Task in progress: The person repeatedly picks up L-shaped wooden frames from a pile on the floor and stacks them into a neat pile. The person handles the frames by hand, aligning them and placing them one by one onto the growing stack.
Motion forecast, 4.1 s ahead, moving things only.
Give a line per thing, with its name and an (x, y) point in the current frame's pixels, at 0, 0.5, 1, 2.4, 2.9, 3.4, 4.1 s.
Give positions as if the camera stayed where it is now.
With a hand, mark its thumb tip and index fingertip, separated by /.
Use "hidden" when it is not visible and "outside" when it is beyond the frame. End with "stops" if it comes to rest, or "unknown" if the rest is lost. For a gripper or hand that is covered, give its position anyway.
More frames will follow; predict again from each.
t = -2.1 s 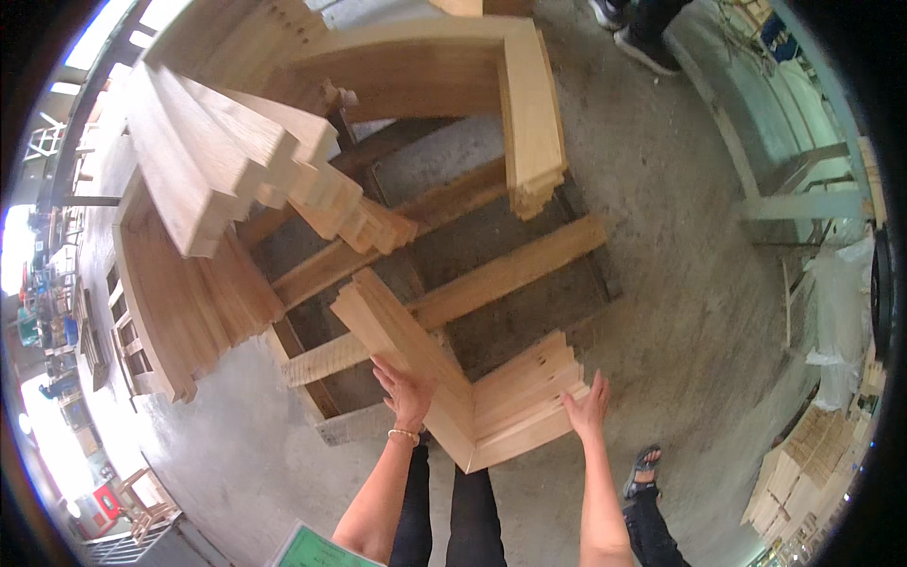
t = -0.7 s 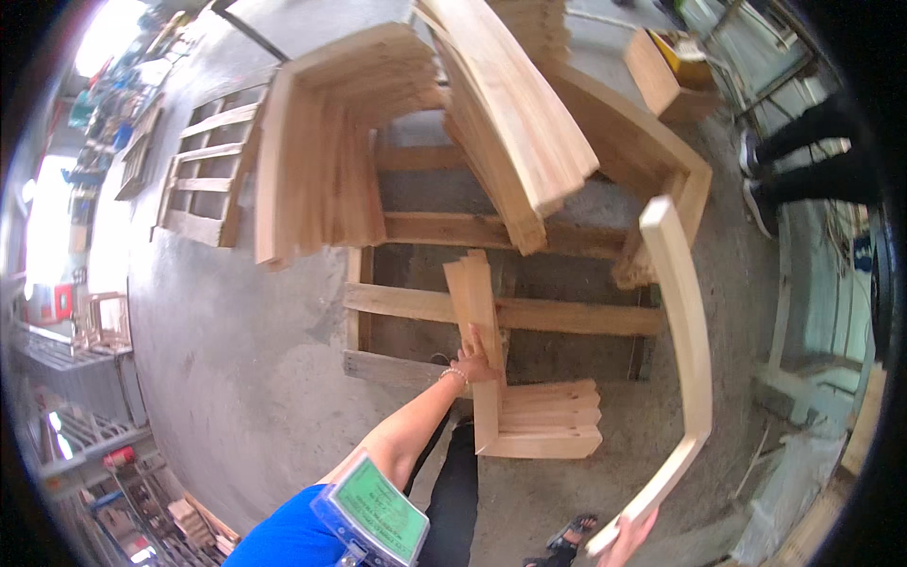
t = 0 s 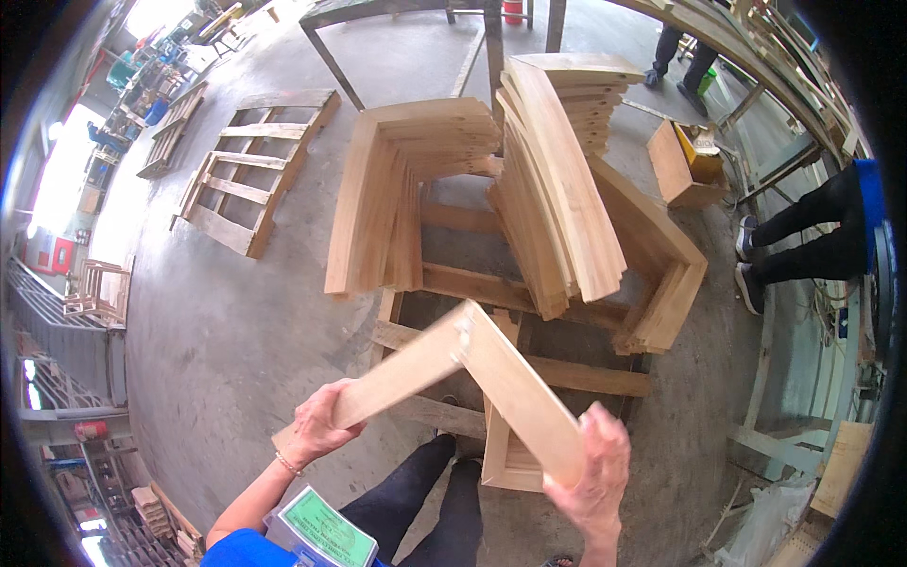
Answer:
L-shaped wooden frame: (418, 361) (314, 170) (356, 170) (356, 170) (356, 170) hidden hidden
L-shaped wooden frame: (655, 220) (655, 220) (655, 220) (517, 447) (296, 278) (350, 168) (352, 179)
L-shaped wooden frame: hidden hidden hidden (651, 212) (651, 212) (651, 212) (676, 242)
left hand: (362, 425)/(353, 380) (326, 233)/(302, 213) (361, 283)/(339, 248) (471, 477)/(489, 424) (305, 337)/(289, 310) (361, 208)/(340, 193) (341, 208)/(322, 195)
right hand: (560, 475)/(591, 427) (483, 458)/(491, 432) (608, 411)/(625, 402) (586, 534)/(594, 522) (519, 446)/(534, 415) (547, 450)/(558, 427) (653, 328)/(673, 331)

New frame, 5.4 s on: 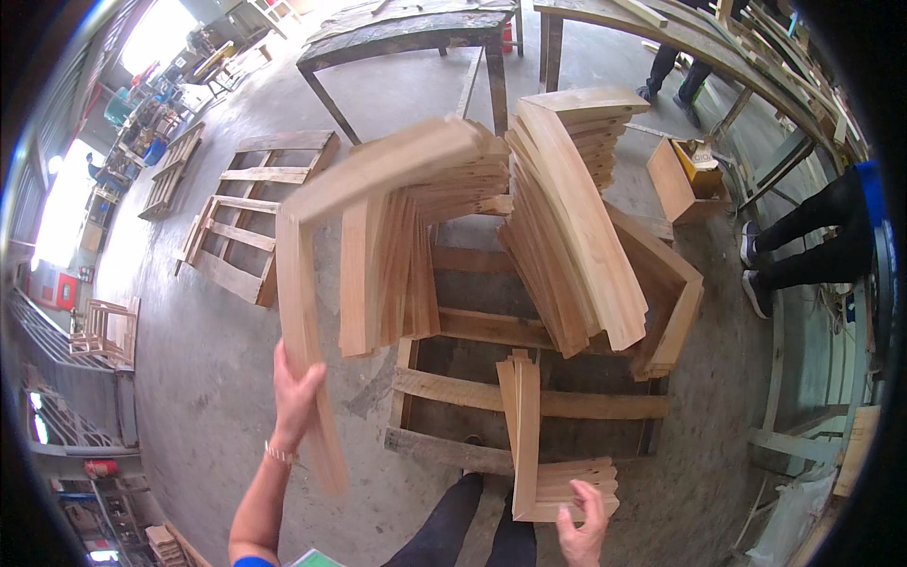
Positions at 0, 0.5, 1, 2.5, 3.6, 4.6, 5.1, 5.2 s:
L-shaped wooden frame: (296, 291) (360, 217) (346, 212) (348, 225) stops
L-shaped wooden frame: (658, 244) (658, 244) (658, 244) (545, 480) (554, 448) (619, 495) stops
L-shaped wooden frame: hidden hidden hidden (692, 335) (692, 335) (680, 368) (561, 505) (534, 497)
left hand: (323, 369)/(301, 335) (375, 274)/(345, 252) (338, 283)/(318, 260) (526, 528)/(516, 499) (522, 445)/(482, 430) (518, 441)/(495, 438) (567, 471)/(563, 465) (541, 474)/(538, 470)
right hand: (566, 507)/(579, 482) (569, 509)/(579, 489) (658, 365)/(684, 371) outside (615, 487)/(632, 478) (692, 444)/(682, 446) outside outside

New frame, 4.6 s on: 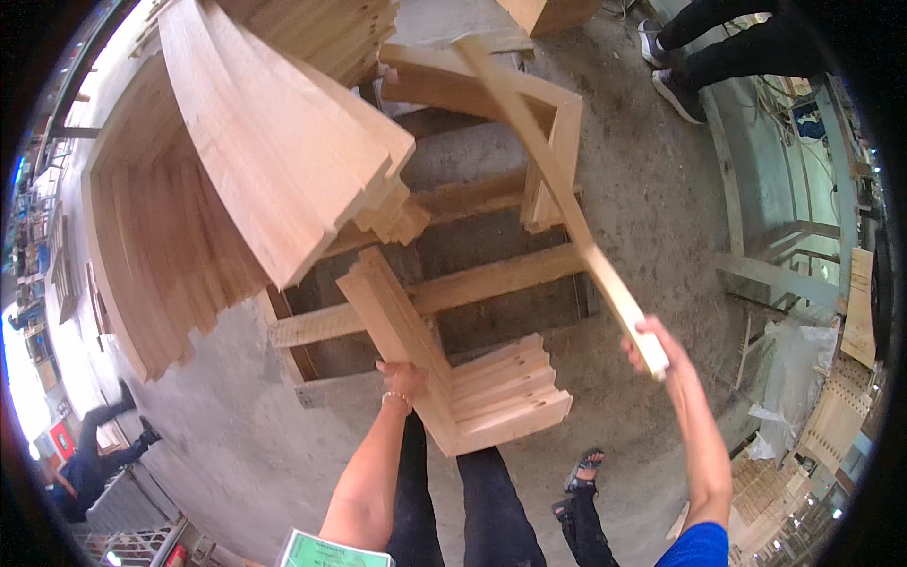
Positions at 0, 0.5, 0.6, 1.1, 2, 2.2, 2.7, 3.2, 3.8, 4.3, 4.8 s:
L-shaped wooden frame: (570, 213) (454, 451) (419, 446) (406, 387) (412, 380) stops
L-shaped wooden frame: (527, 84) (527, 84) (527, 84) (527, 84) (527, 128) (566, 179) (524, 401) (86, 364) (91, 252) (88, 262) (88, 262)
L-shaped wooden frame: hidden hidden hidden hidden (503, 76) (503, 76) (503, 76) (503, 76) (503, 76) (503, 76) (514, 105)
left hand: (412, 354)/(393, 356) (431, 417)/(446, 391) (406, 423)/(420, 404) (409, 344)/(359, 335) (403, 328)/(355, 326) (393, 333)/(343, 325) (350, 481)/(296, 402) (168, 446)/(140, 418) (119, 279)/(121, 283) (106, 274)/(82, 266) (104, 267)/(82, 260)
right hand: (634, 317)/(623, 315) (585, 556)/(549, 564) (582, 524)/(542, 538) (609, 387)/(609, 383) (598, 244)/(611, 232) (631, 346)/(648, 317) (653, 545)/(716, 501) (500, 538)/(518, 503) (465, 446)/(465, 421) (543, 220)/(583, 206) (585, 223)/(622, 194)

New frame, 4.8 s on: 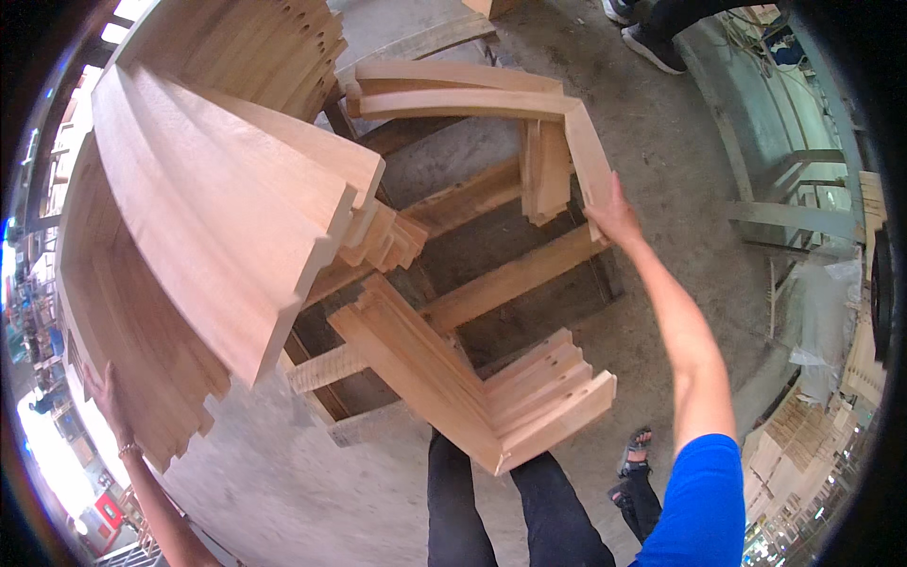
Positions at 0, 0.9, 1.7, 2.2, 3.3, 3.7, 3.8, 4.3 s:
L-shaped wooden frame: (489, 102) (477, 510) (451, 430) (373, 391) stops
L-shaped wooden frame: (482, 75) (482, 75) (482, 75) (492, 85) (518, 492) outside (236, 537) (79, 321)
left hand: (107, 351)/(84, 346) (455, 454)/(438, 424) (418, 367)/(372, 370) (413, 373)/(375, 381) (467, 498)/(441, 442) outside/(313, 542) outside/(270, 549) (78, 364)/(68, 362)
right hand: (589, 211)/(619, 172) (644, 520)/(617, 536) (511, 438)/(522, 438) (539, 213)/(581, 178) (679, 534)/(692, 498) outside outside (495, 544)/(483, 518)

